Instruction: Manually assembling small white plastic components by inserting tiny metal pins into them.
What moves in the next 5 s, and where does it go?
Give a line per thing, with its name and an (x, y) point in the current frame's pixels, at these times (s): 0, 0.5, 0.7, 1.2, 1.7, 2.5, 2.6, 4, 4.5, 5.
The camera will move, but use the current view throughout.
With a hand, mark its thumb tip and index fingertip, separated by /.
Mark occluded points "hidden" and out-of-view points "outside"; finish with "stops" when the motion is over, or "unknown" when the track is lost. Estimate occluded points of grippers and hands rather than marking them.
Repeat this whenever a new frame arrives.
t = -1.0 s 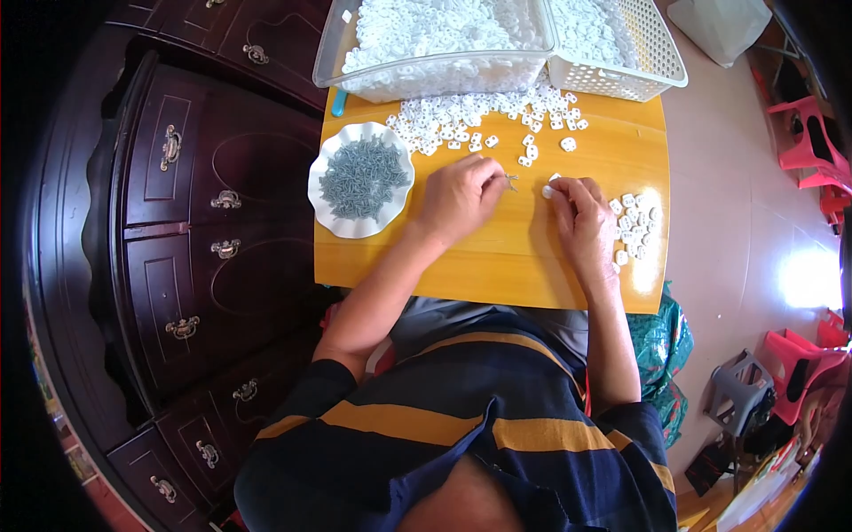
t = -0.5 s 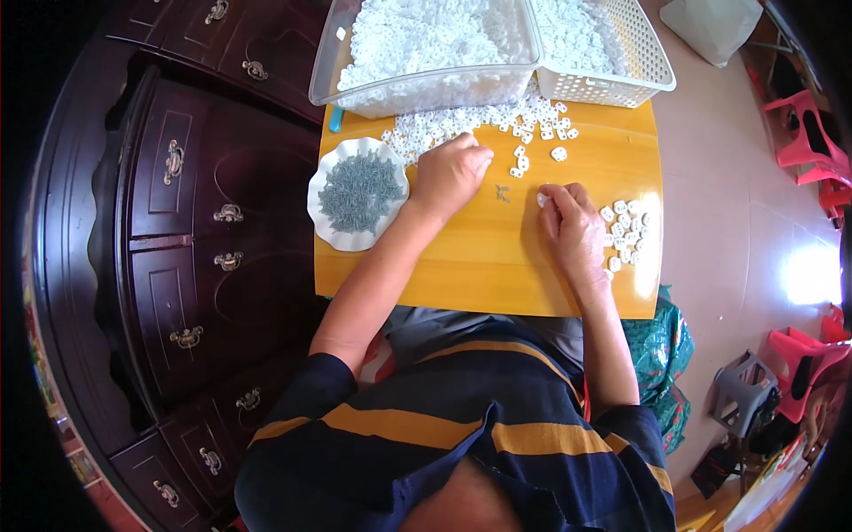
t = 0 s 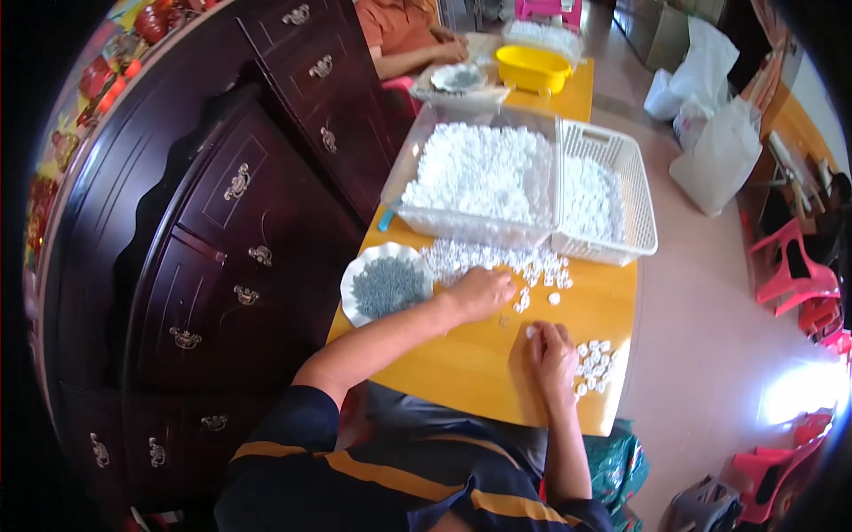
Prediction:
small white plastic base piece: (530, 331) (531, 332) (524, 329) (532, 347) (506, 355) (503, 355) (502, 355) (525, 359) stops
left hand: (503, 293)/(499, 293) (497, 314)/(493, 310) (496, 328)/(500, 322) (497, 369)/(497, 367) (497, 356)/(499, 353) (491, 353)/(490, 351) (491, 354)/(491, 352) (526, 300)/(515, 297) (534, 301)/(521, 298) (535, 283)/(532, 280)
right hand: (536, 333)/(537, 326) (540, 332)/(541, 328) (539, 330)/(539, 326) (534, 352)/(533, 348) (506, 360)/(505, 354) (504, 359)/(506, 353) (503, 359)/(505, 353) (526, 362)/(530, 357) stops

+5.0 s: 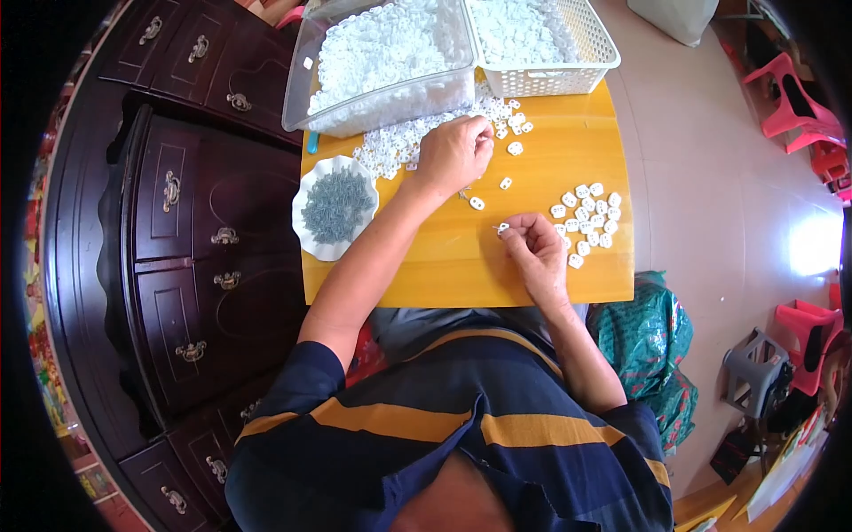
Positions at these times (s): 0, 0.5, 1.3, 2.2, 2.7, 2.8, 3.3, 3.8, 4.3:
small white plastic base piece: (502, 229) (500, 230) (509, 220) (482, 226) stops
white two-hole plastic cover piece: hidden hidden (479, 194) (466, 222) (469, 222) (471, 223) (473, 225) stops
left hand: (489, 142)/(483, 139) (516, 123)/(513, 115) (478, 196)/(483, 183) (466, 233)/(471, 212) (468, 231)/(473, 212) (472, 233)/(477, 214) (474, 235)/(477, 217) (487, 237)/(479, 202) (486, 238)/(484, 211)
right hand: (505, 231)/(506, 227) (502, 233)/(503, 229) (512, 225)/(510, 216) (486, 228)/(481, 222) (487, 228)/(483, 222) (488, 229)/(484, 223) (484, 229)/(481, 223) (486, 222)/(477, 222) (496, 217)/(481, 225)

